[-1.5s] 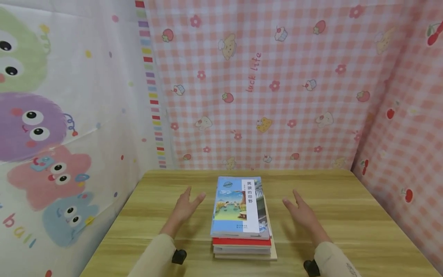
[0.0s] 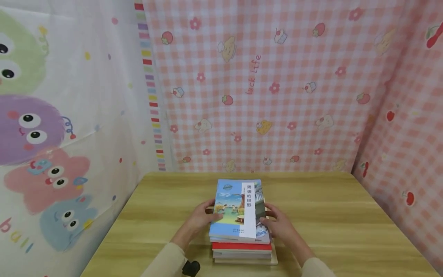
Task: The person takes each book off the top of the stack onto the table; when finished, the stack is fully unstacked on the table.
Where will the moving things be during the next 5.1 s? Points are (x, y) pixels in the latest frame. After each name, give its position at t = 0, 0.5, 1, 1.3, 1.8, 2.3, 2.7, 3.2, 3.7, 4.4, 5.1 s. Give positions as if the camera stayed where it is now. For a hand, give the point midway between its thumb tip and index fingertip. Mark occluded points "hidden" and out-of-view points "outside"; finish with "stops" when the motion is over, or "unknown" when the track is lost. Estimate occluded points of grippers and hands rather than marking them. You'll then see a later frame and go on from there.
light blue book with white title strip: (235, 207) (233, 209) (224, 200) (212, 186) (193, 172) (200, 186) (200, 186) (199, 187) (200, 187) (196, 187) (196, 187)
fairy tale book with girl in blue dress: (260, 210) (260, 210) (260, 210) (260, 210) (260, 210) (260, 210) (260, 210) (260, 210) (260, 210) (260, 210) (239, 209)
left hand: (219, 203) (216, 207) (209, 198) (199, 188) (180, 175) (188, 187) (189, 186) (188, 183) (192, 181) (208, 195) (216, 210)

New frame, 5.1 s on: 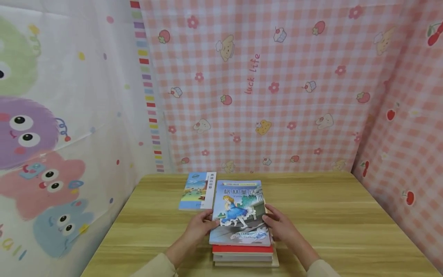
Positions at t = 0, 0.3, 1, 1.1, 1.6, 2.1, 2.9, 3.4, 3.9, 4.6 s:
fairy tale book with girl in blue dress: (239, 212) (229, 213) (225, 214) (225, 214) (214, 203) (189, 189) (163, 186) (159, 191) stops
left hand: (216, 212) (207, 212) (203, 219) (203, 218) (192, 208) (169, 196) (147, 192) (139, 194) (134, 194) (145, 188)

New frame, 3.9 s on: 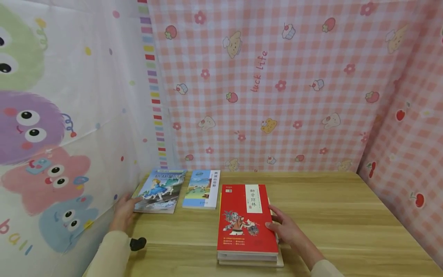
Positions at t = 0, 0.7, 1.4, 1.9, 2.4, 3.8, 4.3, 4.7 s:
red book: (246, 216) (246, 216) (246, 216) (246, 216) (245, 217) (229, 218) (217, 215) (196, 221)
left hand: (138, 191) (149, 185) (171, 184) (195, 194) (220, 205) (207, 208) (197, 206) (178, 211)

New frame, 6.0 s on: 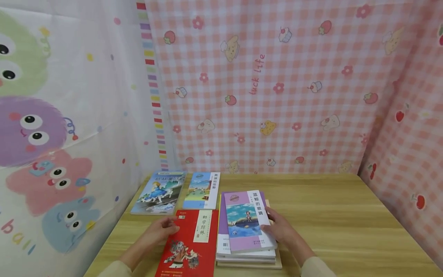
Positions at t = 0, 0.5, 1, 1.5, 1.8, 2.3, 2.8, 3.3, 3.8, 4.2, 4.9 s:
red book: (190, 242) (189, 254) stops
lilac book with whale picture: (248, 219) (248, 219) (246, 222) (235, 225) (232, 225) (226, 225) (223, 225) (214, 223) (200, 218) (181, 217) (147, 234)
left hand: (180, 219) (201, 211) (214, 209) (221, 212) (219, 212) (209, 213) (209, 211) (200, 208) (187, 205) (167, 206) (136, 221)

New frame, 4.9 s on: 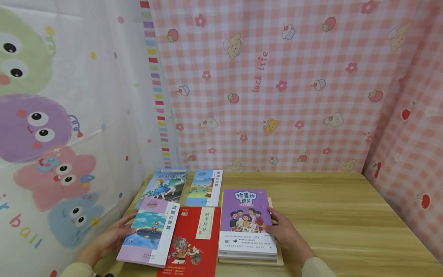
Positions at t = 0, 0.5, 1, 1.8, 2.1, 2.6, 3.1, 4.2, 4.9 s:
lilac book with whale picture: (150, 230) (143, 236) stops
purple book with cartoon children: (246, 221) (246, 221) (246, 221) (246, 221) (246, 221) (243, 221) (251, 220) (268, 209) (296, 191)
left hand: (140, 218) (132, 226) (135, 225) (168, 203) (188, 200) (216, 210) (223, 217) (228, 219) (227, 218)
right hand: (264, 212) (264, 212) (264, 212) (265, 214) (265, 214) (263, 218) (270, 218) (287, 208) (313, 193)

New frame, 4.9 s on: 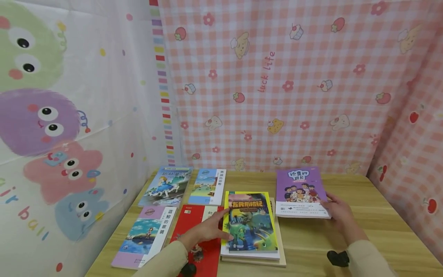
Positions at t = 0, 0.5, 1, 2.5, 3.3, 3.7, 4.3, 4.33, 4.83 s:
dark green comic book: (251, 221) (251, 221) (251, 221) (259, 225) (263, 228) (264, 231) (275, 229) (274, 229) (284, 214)

